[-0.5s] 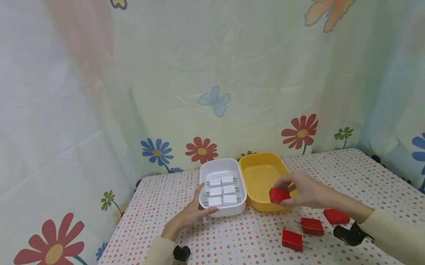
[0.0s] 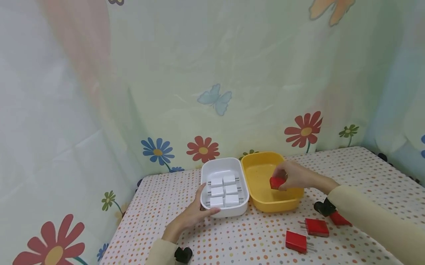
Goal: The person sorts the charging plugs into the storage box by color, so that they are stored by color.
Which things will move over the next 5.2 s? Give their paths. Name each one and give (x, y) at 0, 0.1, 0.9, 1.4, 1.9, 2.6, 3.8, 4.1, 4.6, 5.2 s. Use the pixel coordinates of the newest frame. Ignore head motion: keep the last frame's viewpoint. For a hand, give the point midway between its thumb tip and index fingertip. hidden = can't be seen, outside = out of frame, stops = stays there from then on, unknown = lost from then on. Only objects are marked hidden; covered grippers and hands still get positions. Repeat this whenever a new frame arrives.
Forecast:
red charging plug: (278, 183) (278, 188) (280, 194) stops
red charging plug: (296, 241) (296, 241) (296, 241) (296, 241) (297, 241) (297, 241) (297, 241) (284, 204) (265, 191) (260, 195)
right hand: (285, 185) (285, 189) (285, 191) (290, 209) unknown

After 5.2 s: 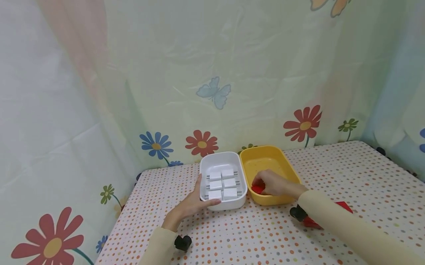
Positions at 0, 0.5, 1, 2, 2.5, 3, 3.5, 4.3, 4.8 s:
red charging plug: (312, 222) (312, 222) (315, 221) (310, 212) (275, 173) (259, 176) stops
right hand: (265, 190) (276, 186) (314, 216) (315, 213) (281, 176) (265, 177) (265, 179) (278, 170) (314, 185)

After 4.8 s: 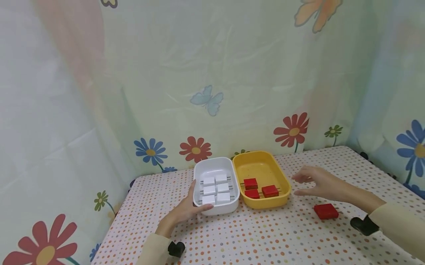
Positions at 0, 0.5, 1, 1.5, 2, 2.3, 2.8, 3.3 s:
red charging plug: (326, 211) (328, 212) (327, 212) (314, 197) (273, 174) (266, 174) (265, 179) (264, 180)
right hand: (302, 188) (331, 211) (330, 212) (318, 199) (279, 176) (274, 177) (273, 180) (272, 182)

